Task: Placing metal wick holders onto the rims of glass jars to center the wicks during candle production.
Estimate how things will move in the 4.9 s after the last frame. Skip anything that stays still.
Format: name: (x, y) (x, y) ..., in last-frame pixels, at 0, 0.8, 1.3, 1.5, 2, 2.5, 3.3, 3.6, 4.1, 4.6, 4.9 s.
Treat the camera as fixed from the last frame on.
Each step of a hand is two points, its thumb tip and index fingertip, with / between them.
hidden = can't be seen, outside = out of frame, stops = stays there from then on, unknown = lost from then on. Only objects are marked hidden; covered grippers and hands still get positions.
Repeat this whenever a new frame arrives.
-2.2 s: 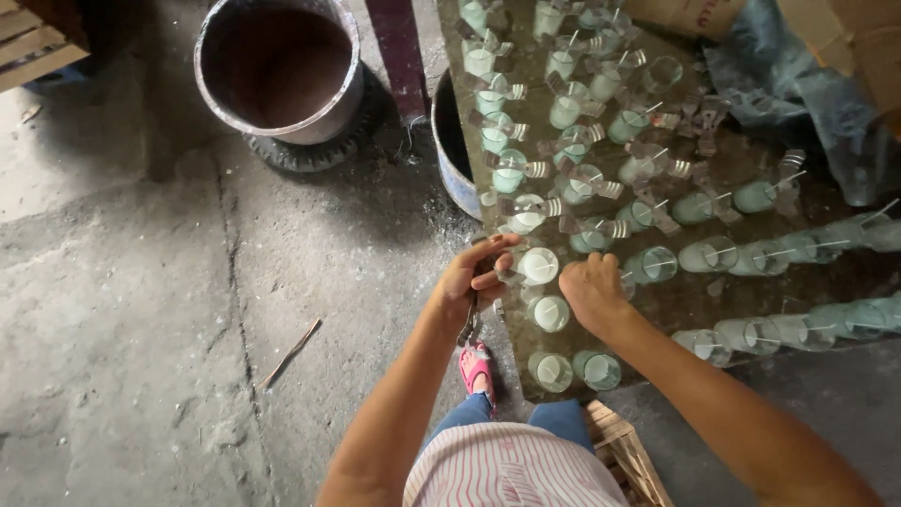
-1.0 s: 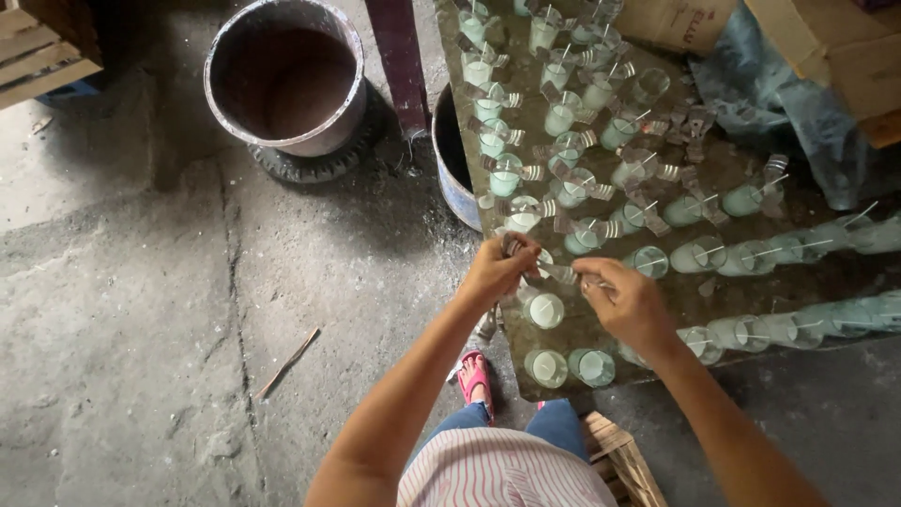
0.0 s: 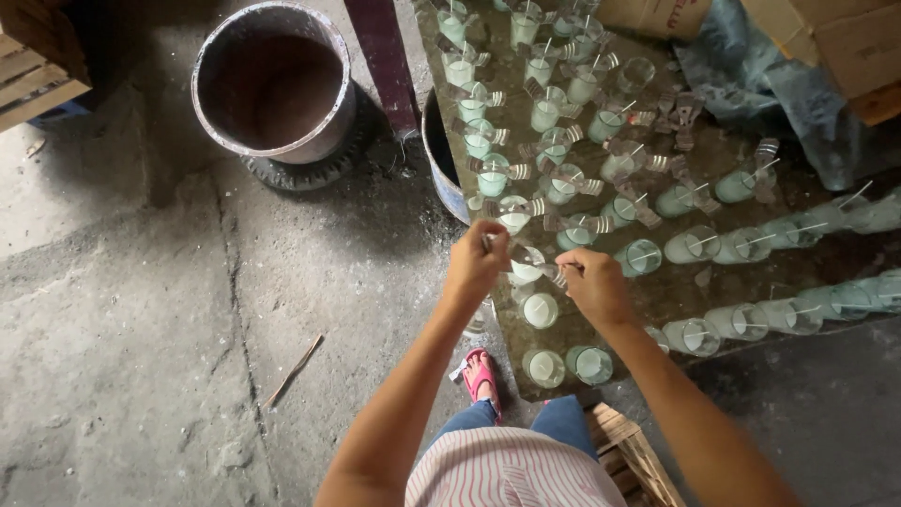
slotted metal wick holder: hidden (570, 302) (544, 305) (544, 306) (580, 323) stops
slotted metal wick holder: hidden hidden hidden hidden hidden (639, 281) (642, 279) (623, 269) (615, 269) (613, 287) (613, 287)
left hand: (510, 240)/(511, 235) (538, 268)/(535, 247) (511, 271)/(509, 265) (509, 271)/(508, 268) (530, 238)/(543, 243) (630, 231)/(635, 232) (626, 246)/(614, 239) (595, 241)/(600, 233) (569, 241)/(564, 234) (599, 243)/(594, 233) (652, 239)/(641, 221)
right hand: (568, 268)/(557, 262) (576, 298)/(568, 287) (573, 306)/(565, 298) (573, 307)/(565, 298) (588, 311)/(578, 306) (637, 286)/(634, 277) (630, 290)/(637, 270) (644, 284)/(638, 275) (632, 281)/(623, 273) (644, 298)/(637, 287) (675, 279)/(665, 269)

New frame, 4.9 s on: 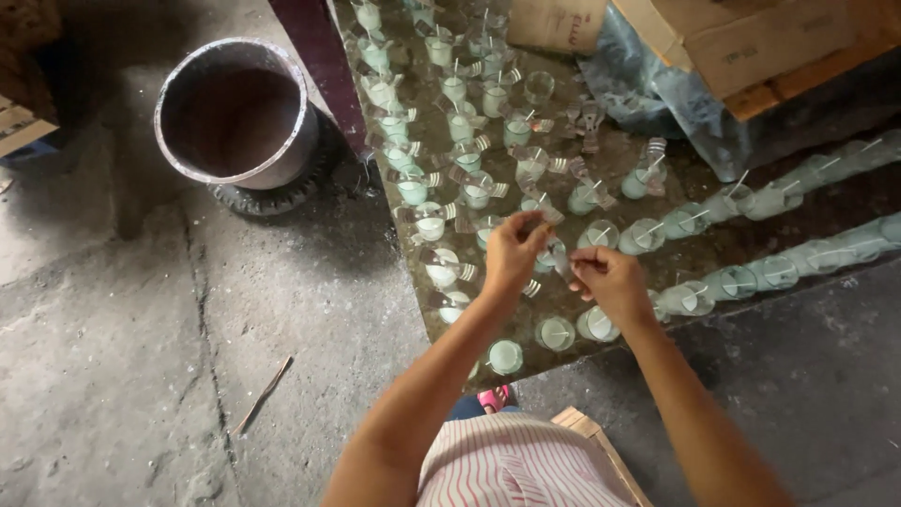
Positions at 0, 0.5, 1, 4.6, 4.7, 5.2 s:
slotted metal wick holder: (560, 258) (553, 247) (545, 247) stops
slotted metal wick holder: hidden hidden hidden hidden (334, 374) (479, 370)
left hand: (549, 231)/(541, 216) (493, 240)/(487, 225) (459, 258)/(460, 246) (339, 324)/(341, 319) (332, 311)/(338, 305) (415, 354)/(425, 337)
right hand: (578, 268)/(570, 259) (575, 261)/(569, 253) (583, 265)/(583, 258) (349, 376)/(351, 373) (361, 388)/(366, 378) (508, 389)/(514, 381)

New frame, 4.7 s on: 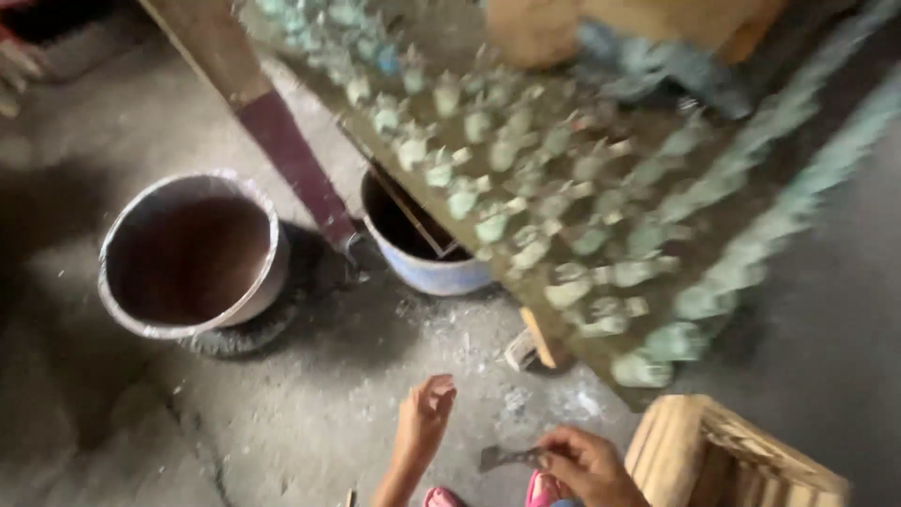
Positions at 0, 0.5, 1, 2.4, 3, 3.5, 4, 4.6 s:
slotted metal wick holder: (512, 456) (673, 366) (658, 359) (649, 361) stops
small stack of metal wick holders: hidden hidden hidden hidden (656, 81) (619, 101) (670, 61) hidden
left hand: (452, 393)/(449, 385) (627, 379)/(612, 360) (635, 360)/(626, 357) (633, 371)/(603, 373) (781, 226)/(773, 217) (749, 267)/(728, 264) (756, 244)/(745, 236) (781, 255)/(769, 246)
right hand: (546, 458)/(541, 445) (719, 373)/(715, 363) (692, 356)/(683, 349) (723, 349)/(705, 335) (618, 116)/(626, 109) (587, 126)/(589, 103) (620, 91)/(619, 86) (612, 122)/(605, 116)

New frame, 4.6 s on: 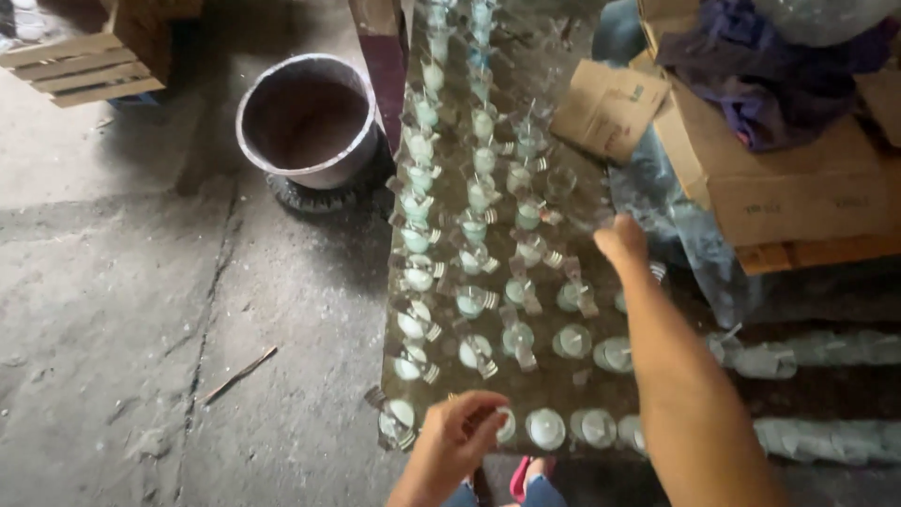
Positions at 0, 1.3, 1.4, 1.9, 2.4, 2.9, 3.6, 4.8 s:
small stack of metal wick holders: hidden (628, 371) (628, 371) (646, 391) (687, 401) (619, 415) (579, 423) (548, 421)
slotted metal wick holder: hidden hidden hidden hidden hidden (526, 437) (425, 449) (448, 437)
left hand: (502, 420)/(508, 408) (484, 403)/(489, 388) (488, 407)/(491, 391) (555, 420)/(556, 405) (680, 440)/(674, 426) (518, 472)/(515, 457) (424, 456)/(421, 453) (544, 477)/(538, 468)
right hand: (605, 240)/(612, 232) (605, 359)/(610, 360) (602, 360)/(608, 360) (629, 401)/(635, 380) (674, 406)/(669, 383) (605, 426)/(594, 406) (566, 433)/(555, 410) (543, 431)/(539, 413)

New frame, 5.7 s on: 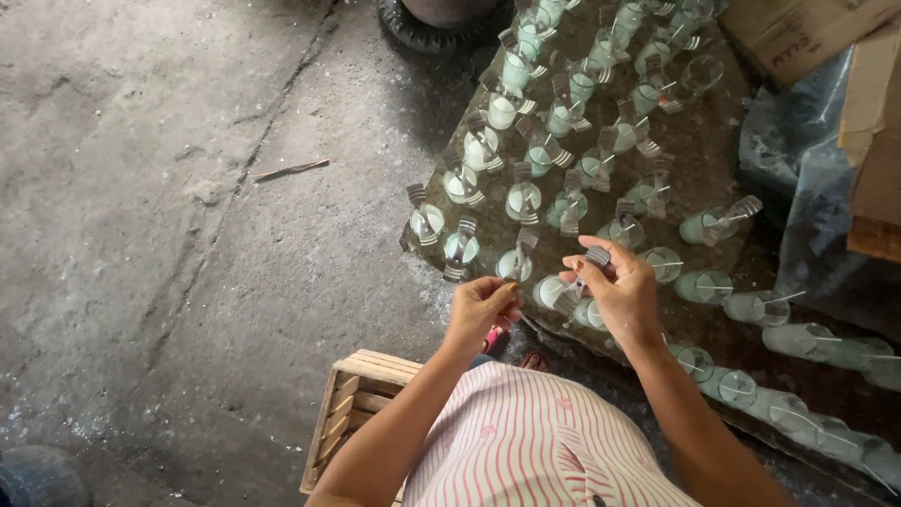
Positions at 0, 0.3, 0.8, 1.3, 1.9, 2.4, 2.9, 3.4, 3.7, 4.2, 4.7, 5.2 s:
slotted metal wick holder: hidden hidden (585, 285) (564, 284) (558, 289) (558, 289) hidden hidden hidden hidden hidden hidden
left hand: (514, 286)/(516, 292) (517, 286)/(517, 290) (512, 286)/(507, 293) (517, 293)/(507, 303) (516, 317)/(504, 324) (557, 307)/(543, 312) (766, 428)/(783, 422) outside outside outside outside outside
right hand: (578, 262)/(580, 240) (586, 268)/(579, 254) (587, 273)/(580, 269) (575, 258)/(568, 252) (568, 266)/(569, 255) (557, 269)/(580, 270) outside outside outside outside outside outside

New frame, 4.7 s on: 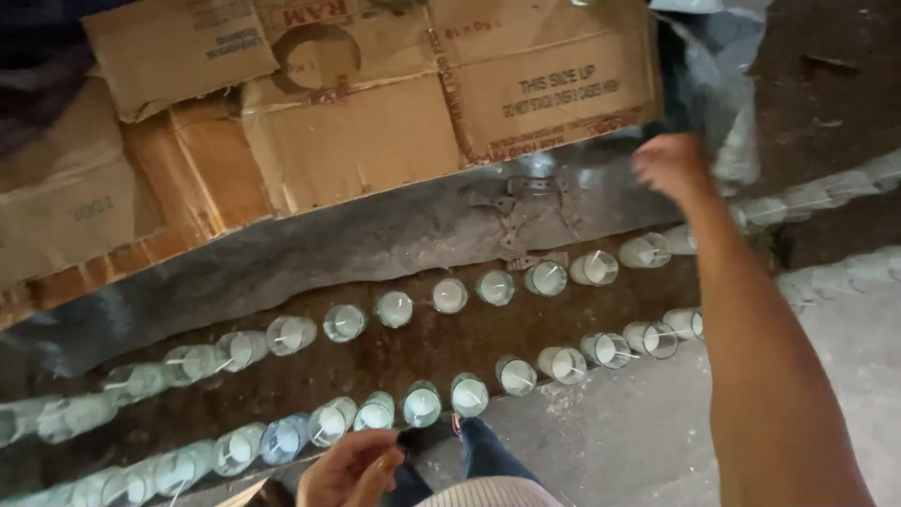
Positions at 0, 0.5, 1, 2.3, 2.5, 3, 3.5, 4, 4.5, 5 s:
bunch of metal wick holders: (528, 204) (528, 204) (528, 204) (500, 216) (513, 215) (677, 183) (659, 294) (336, 429) outside (109, 502)
left hand: (392, 452)/(396, 438) (398, 460)/(400, 446) (397, 455)/(404, 436) (470, 225)/(474, 213) (515, 226)/(496, 227) (512, 254)/(527, 251) (524, 257)/(511, 241) outside outside outside
right hand: (634, 161)/(633, 163) (554, 176)/(554, 174) (554, 187)/(557, 183) (524, 224)/(520, 224) (550, 229)/(542, 229) (658, 196)/(659, 197) (639, 270)/(635, 272) (321, 481)/(303, 457) outside outside

